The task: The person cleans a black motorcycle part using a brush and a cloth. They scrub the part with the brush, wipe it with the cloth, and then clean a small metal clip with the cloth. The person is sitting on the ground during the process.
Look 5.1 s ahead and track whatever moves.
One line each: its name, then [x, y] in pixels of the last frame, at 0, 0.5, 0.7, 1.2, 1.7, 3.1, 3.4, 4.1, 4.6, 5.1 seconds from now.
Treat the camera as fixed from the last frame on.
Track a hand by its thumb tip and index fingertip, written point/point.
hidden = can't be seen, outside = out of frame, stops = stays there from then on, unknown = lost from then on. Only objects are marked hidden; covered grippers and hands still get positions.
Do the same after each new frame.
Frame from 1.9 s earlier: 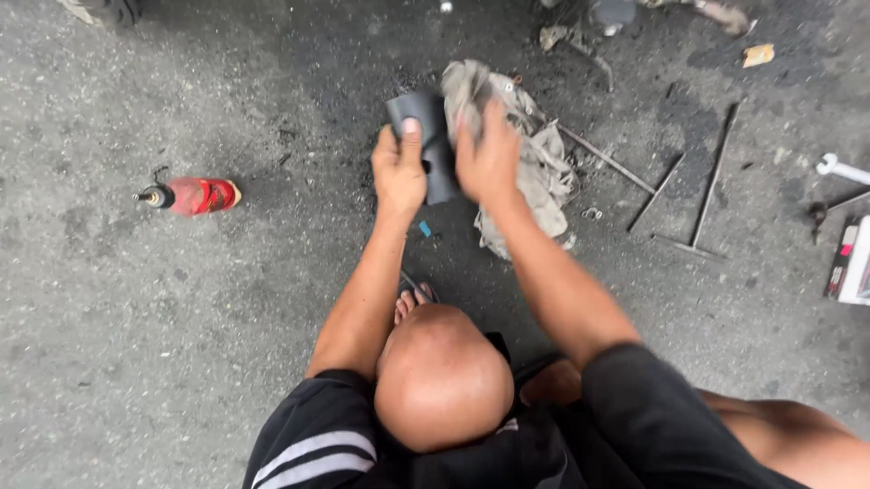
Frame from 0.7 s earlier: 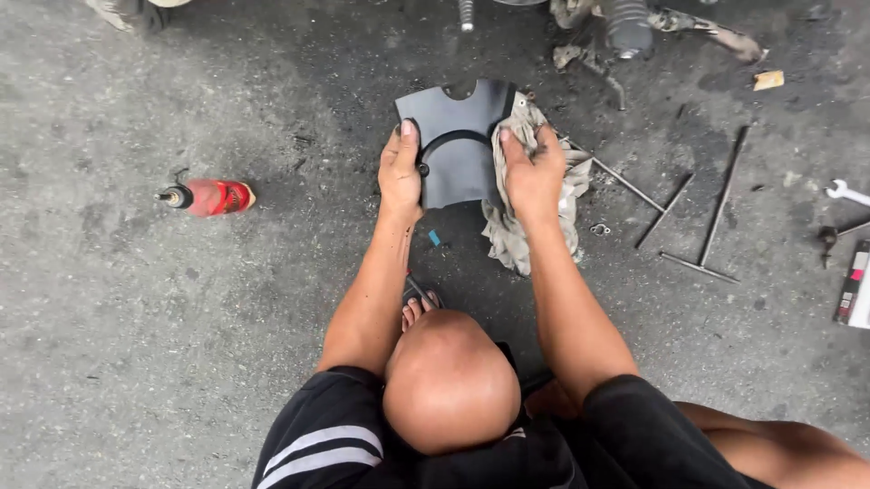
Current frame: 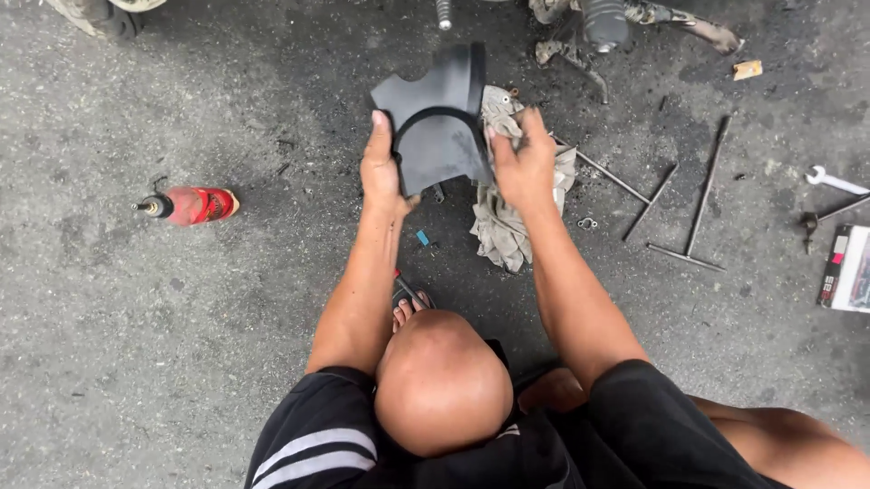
black plastic sprocket cover: [435, 122] [428, 108] [437, 124] [447, 120] [446, 107] [451, 136] [451, 149] [474, 143] [652, 232] [674, 284]
dirty grey cloth with navy trim: [517, 197] [512, 187] [514, 205] [519, 199] [534, 180] [525, 193] [518, 201] [543, 216] [675, 348] [646, 334]
left hand: [384, 112]/[405, 124] [387, 99]/[403, 93] [393, 107]/[407, 104] [421, 107]/[431, 111] [417, 111]/[428, 123] [400, 128]/[415, 122] [414, 125]/[430, 125] [436, 67]/[439, 101] [773, 191]/[682, 189] outside/[773, 261]
right hand: [496, 136]/[512, 135] [490, 153]/[513, 159] [468, 144]/[489, 136] [466, 121]/[483, 142] [465, 128]/[474, 151] [533, 103]/[541, 110] [494, 151]/[503, 142] [568, 191]/[584, 169] [758, 422]/[757, 424] [679, 311]/[682, 307]

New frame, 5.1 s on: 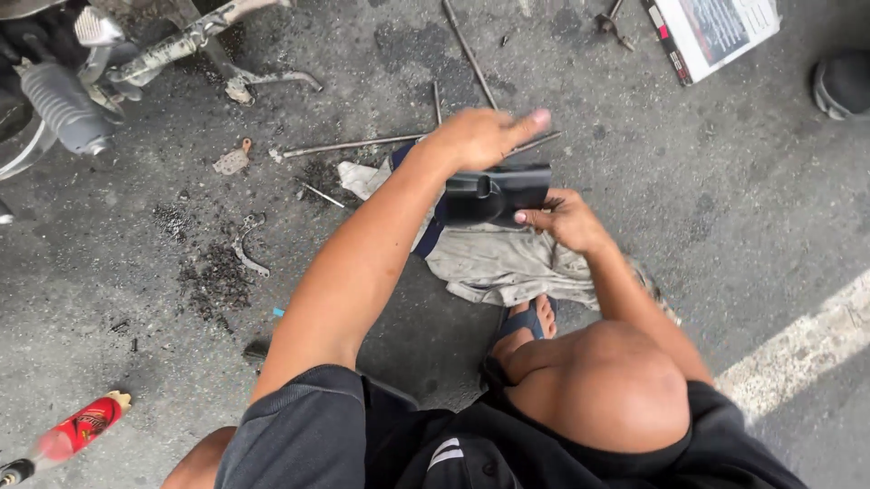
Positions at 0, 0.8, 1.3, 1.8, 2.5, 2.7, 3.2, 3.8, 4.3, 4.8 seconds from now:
black plastic sprocket cover: [495, 194] [515, 158] [444, 187] [444, 187] [444, 187] [444, 187] [444, 187] [444, 187] [444, 187] [447, 198]
dirty grey cloth with navy trim: [510, 258] [510, 258] [519, 248] [515, 250] [499, 248] [493, 245] [514, 242] [507, 238] [515, 250] [506, 246]
left hand: [541, 103]/[511, 133] [445, 217]/[422, 192] [399, 186]/[382, 162] [377, 151]/[364, 146] [498, 219]/[519, 232] [517, 221]/[524, 225] [502, 229]/[514, 232] [523, 238]/[512, 243] [514, 234]/[510, 220] [512, 155]/[479, 142]
right hand: [517, 215]/[519, 207] [521, 189]/[524, 190] [613, 280]/[637, 263] [560, 226]/[569, 216] [516, 248]/[523, 242] [527, 228]/[532, 238] [549, 206]/[544, 208] [529, 209]/[531, 229] [531, 208]/[529, 216] [524, 207]/[536, 203]

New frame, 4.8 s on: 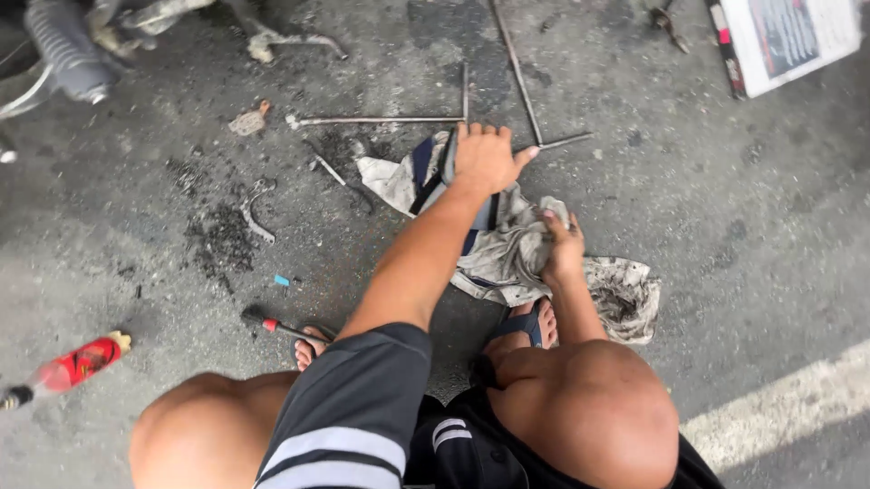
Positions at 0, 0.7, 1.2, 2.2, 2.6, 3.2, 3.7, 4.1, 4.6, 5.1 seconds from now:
black plastic sprocket cover: [462, 187] [471, 197] [464, 203] [461, 202] [457, 180] [459, 191] [440, 172] [384, 169] [465, 192] [491, 190]
dirty grey cloth with navy trim: [517, 244] [520, 231] [515, 244] [507, 238] [521, 209] [498, 246] [493, 248] [512, 220] [503, 243] [486, 228]
left hand: [535, 151]/[504, 133] [508, 128]/[488, 140] [477, 121]/[471, 146] [463, 115]/[456, 119] [425, 111]/[422, 110] [443, 107]/[454, 114] [398, 97]/[412, 100] [364, 99]/[427, 93] [453, 102]/[471, 105] [465, 133]/[481, 131]
right hand: [541, 207]/[554, 204] [562, 168]/[559, 161] [493, 145]/[491, 145] [482, 173]/[487, 188] [529, 165]/[537, 163] [491, 202]/[503, 194] [477, 232]/[482, 241] [584, 179]/[580, 149] [466, 167]/[488, 170] [490, 168]/[488, 174]

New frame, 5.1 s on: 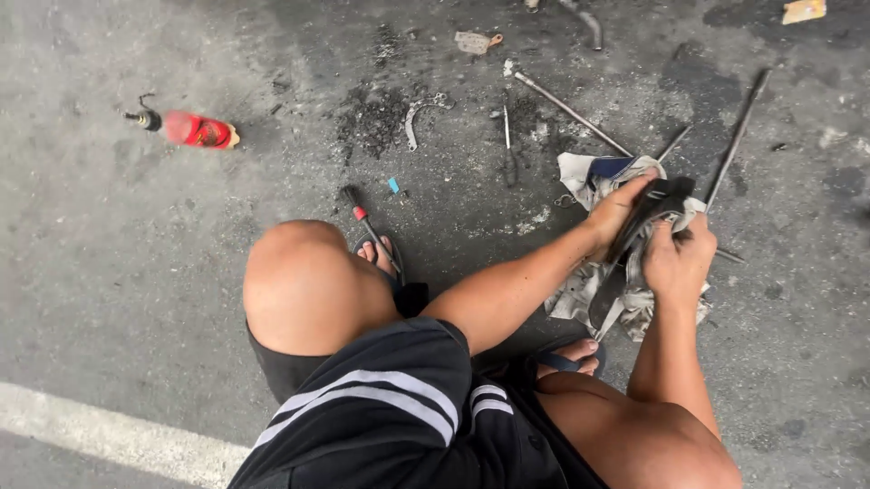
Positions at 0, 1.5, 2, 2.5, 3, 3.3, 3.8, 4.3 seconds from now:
black plastic sprocket cover: [639, 238] [627, 206] [621, 184] [623, 192] [653, 211] [626, 165] [670, 171] [674, 164]
dirty grey cloth with navy trim: [628, 265] [620, 269] [655, 244] [637, 250] [620, 270] [644, 268] [627, 245] [669, 247]
left hand: [665, 176]/[666, 185] [651, 201]/[640, 159] [639, 181]/[626, 193] [637, 183]/[632, 181] [682, 211]/[673, 141] [632, 156]/[641, 171] [694, 158]/[686, 180] [685, 173]/[706, 112]
right hand: [666, 219]/[660, 223] [642, 225]/[646, 230] [727, 203]/[724, 207] [708, 191]/[700, 197] [638, 224]/[628, 238] [743, 254]/[728, 249] [666, 235]/[674, 198] [748, 232]/[748, 228]

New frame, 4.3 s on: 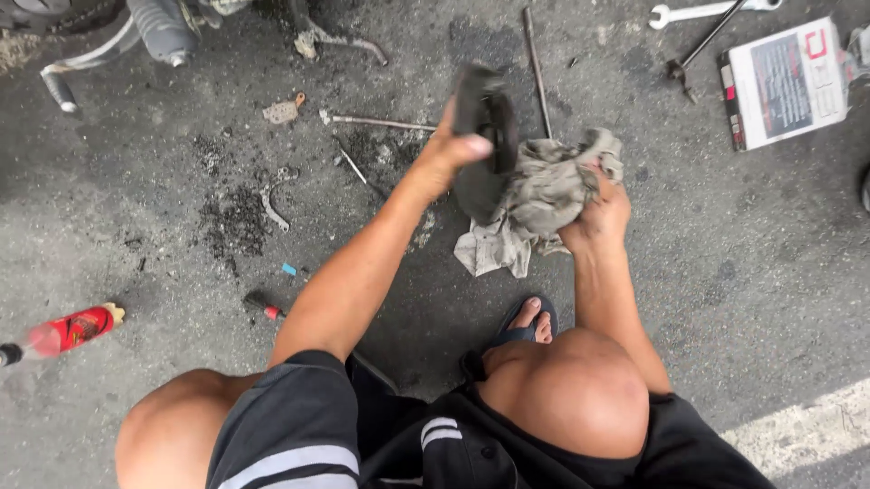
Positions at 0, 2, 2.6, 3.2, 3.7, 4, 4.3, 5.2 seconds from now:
black plastic sprocket cover: [484, 143] hidden [99, 248] stops
dirty grey cloth with navy trim: [541, 197] [545, 210] [517, 220] stops
small curved metal clip: [266, 201] [266, 201] [266, 201] [270, 193] [278, 187] [252, 214] [272, 235] [228, 225]
right hand: [573, 163]/[574, 158] [627, 230]/[623, 217] [579, 264]/[597, 263] [578, 275]/[593, 249] [307, 211]/[336, 190] [298, 225]/[296, 222] [312, 231]/[316, 227] [250, 223]/[258, 214]

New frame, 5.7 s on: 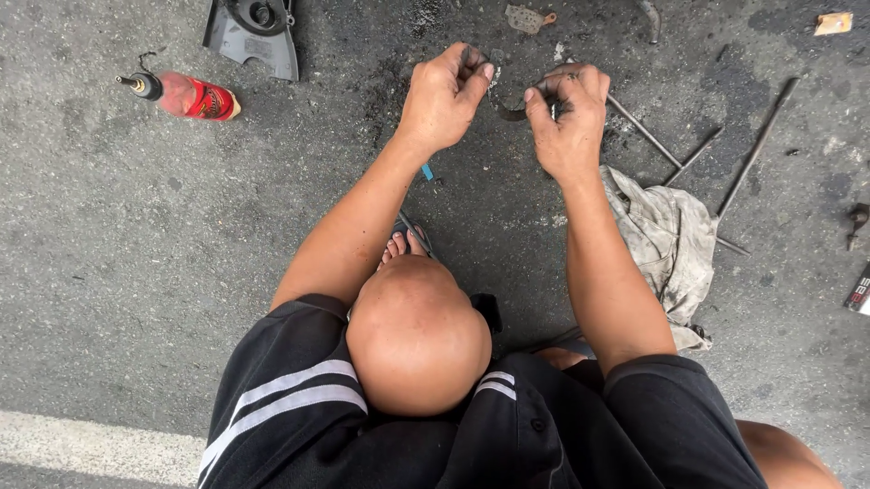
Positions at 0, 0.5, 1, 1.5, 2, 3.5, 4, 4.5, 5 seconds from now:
dirty grey cloth with navy trim: [666, 251] [666, 251] [666, 251] [666, 251] [648, 264] [724, 246] [682, 250] [702, 248] [710, 235]
small curved metal clip: [503, 110] [501, 129] [494, 138] [500, 146] [502, 109] [644, 164] [722, 165] [696, 176] [706, 206]
left hand: [488, 72]/[477, 82] [501, 87]/[496, 90] [491, 85]/[483, 90] [493, 81]/[489, 89] [489, 38]/[486, 45] [690, 149]/[685, 145] [722, 180]/[718, 174] [702, 182]/[691, 181] [720, 211]/[708, 209]
right hand: [530, 93]/[539, 96] [523, 109]/[534, 103] [511, 129]/[520, 123] [530, 128]/[530, 132] [624, 239]/[656, 227] [838, 204]/[856, 210] [721, 182]/[740, 179] [846, 224]/[842, 219] [849, 192]/[835, 203]

